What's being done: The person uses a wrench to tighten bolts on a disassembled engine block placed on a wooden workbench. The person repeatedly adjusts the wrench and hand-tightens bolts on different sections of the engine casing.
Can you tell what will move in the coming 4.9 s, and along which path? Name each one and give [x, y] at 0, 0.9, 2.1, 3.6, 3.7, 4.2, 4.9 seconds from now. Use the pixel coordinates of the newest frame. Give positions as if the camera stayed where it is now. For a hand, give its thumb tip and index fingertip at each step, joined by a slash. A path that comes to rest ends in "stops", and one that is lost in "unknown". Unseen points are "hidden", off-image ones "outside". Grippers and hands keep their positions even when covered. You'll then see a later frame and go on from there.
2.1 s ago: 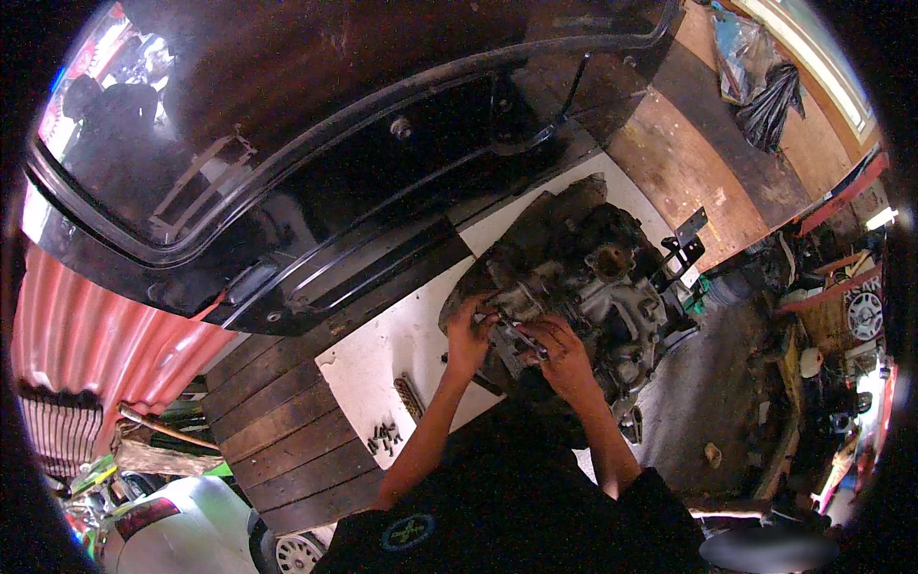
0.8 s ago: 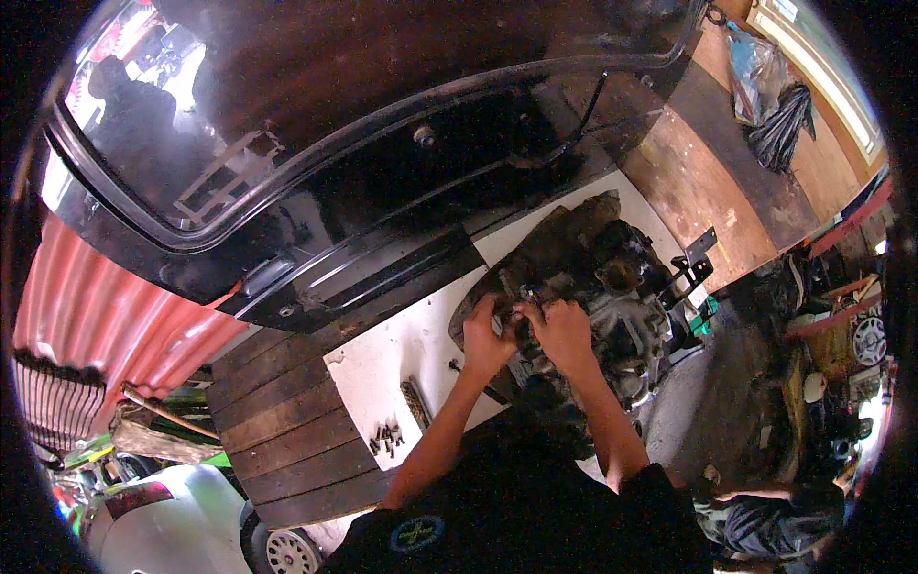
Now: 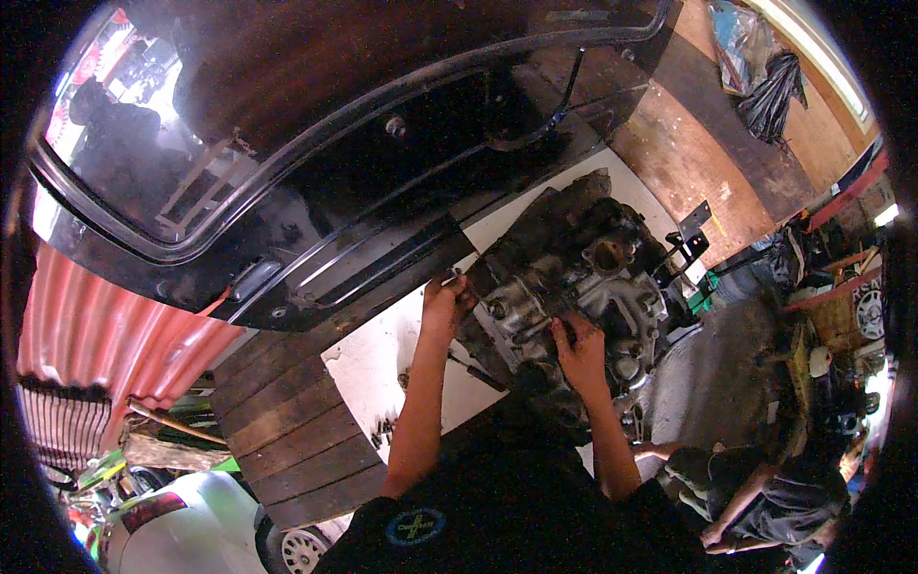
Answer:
small silver metal wrench: [458, 278] [500, 310] [510, 319] [519, 321] [495, 308] [464, 300] [489, 295]
left hand: [462, 276]/[459, 271] [487, 324]/[504, 298] [497, 338]/[512, 313] [503, 344]/[517, 305] [495, 331]/[500, 298] [451, 288]/[452, 289] [495, 325]/[502, 292]

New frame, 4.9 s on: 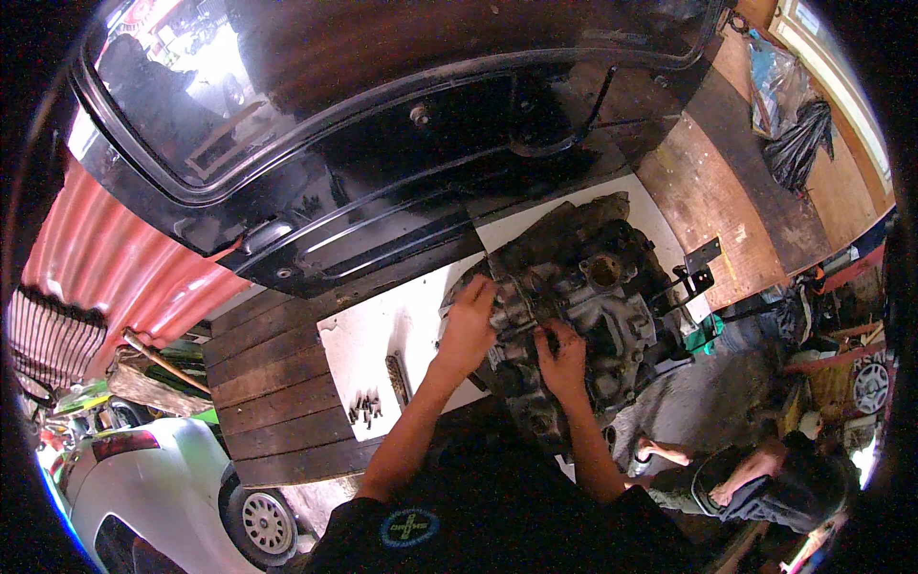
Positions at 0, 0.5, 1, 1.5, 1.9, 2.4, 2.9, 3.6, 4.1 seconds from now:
small silver metal wrench: [485, 291] [472, 281] [455, 293] [504, 323] [487, 344] [477, 346] [486, 333] [469, 283] [451, 291]
left hand: [486, 322]/[497, 291] [470, 274]/[470, 264] [450, 291]/[448, 286] [498, 348]/[516, 321] [489, 361]/[500, 341] [474, 358]/[481, 338] [484, 348]/[495, 333] [476, 287]/[472, 277] [456, 292]/[451, 288]

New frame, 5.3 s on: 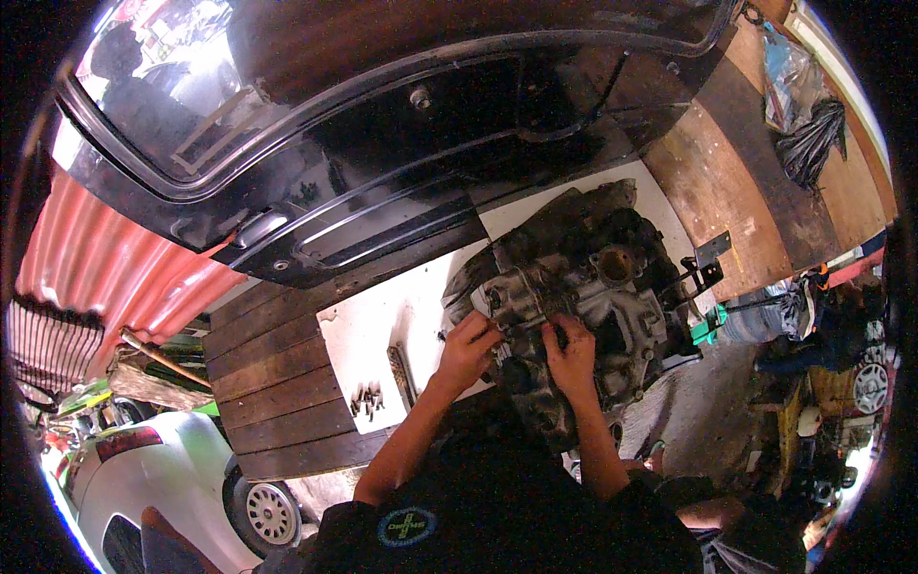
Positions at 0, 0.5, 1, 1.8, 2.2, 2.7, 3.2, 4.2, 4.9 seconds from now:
small silver metal wrench: [493, 326] [504, 327] [499, 328] [506, 313] [507, 298] [461, 275] [453, 277] [508, 283] [456, 263]
left hand: [490, 351]/[500, 335] [500, 353]/[510, 339] [494, 355]/[504, 341] [494, 331]/[510, 302] [495, 316]/[512, 293] [464, 270]/[464, 263] [457, 275]/[456, 274] [500, 311]/[511, 277] [462, 261]/[466, 258]

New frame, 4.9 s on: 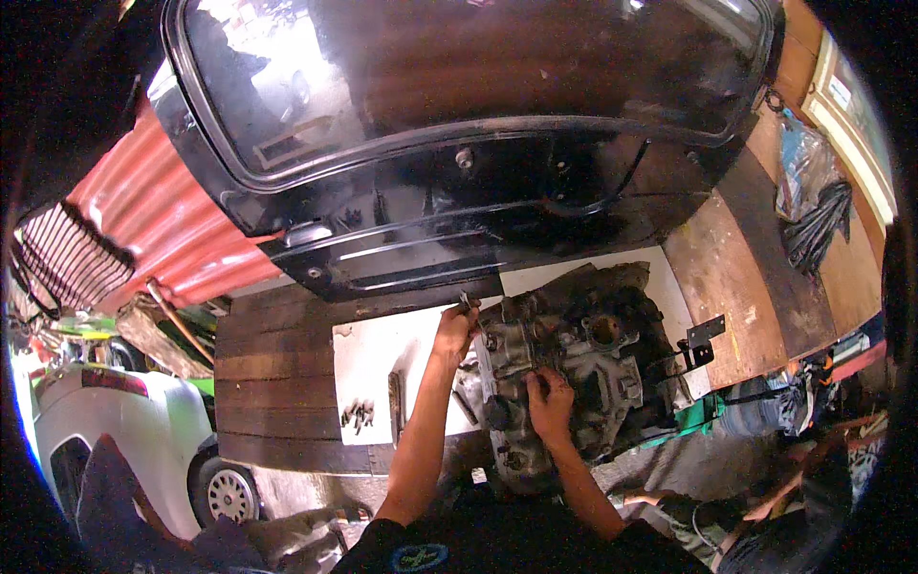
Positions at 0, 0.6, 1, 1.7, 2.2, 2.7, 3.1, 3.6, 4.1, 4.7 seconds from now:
small silver metal wrench: [469, 309] [472, 313] [486, 326] [482, 295] [465, 304] [470, 305] [488, 318] [484, 332] [474, 347] [497, 346]
left hand: [475, 308]/[479, 306] [478, 318]/[480, 324] [483, 350]/[496, 333] [479, 309]/[481, 306] [470, 299]/[473, 309] [470, 309]/[476, 315] [482, 338]/[493, 311] [476, 354]/[491, 337] [476, 354]/[482, 342] [488, 367]/[503, 343]

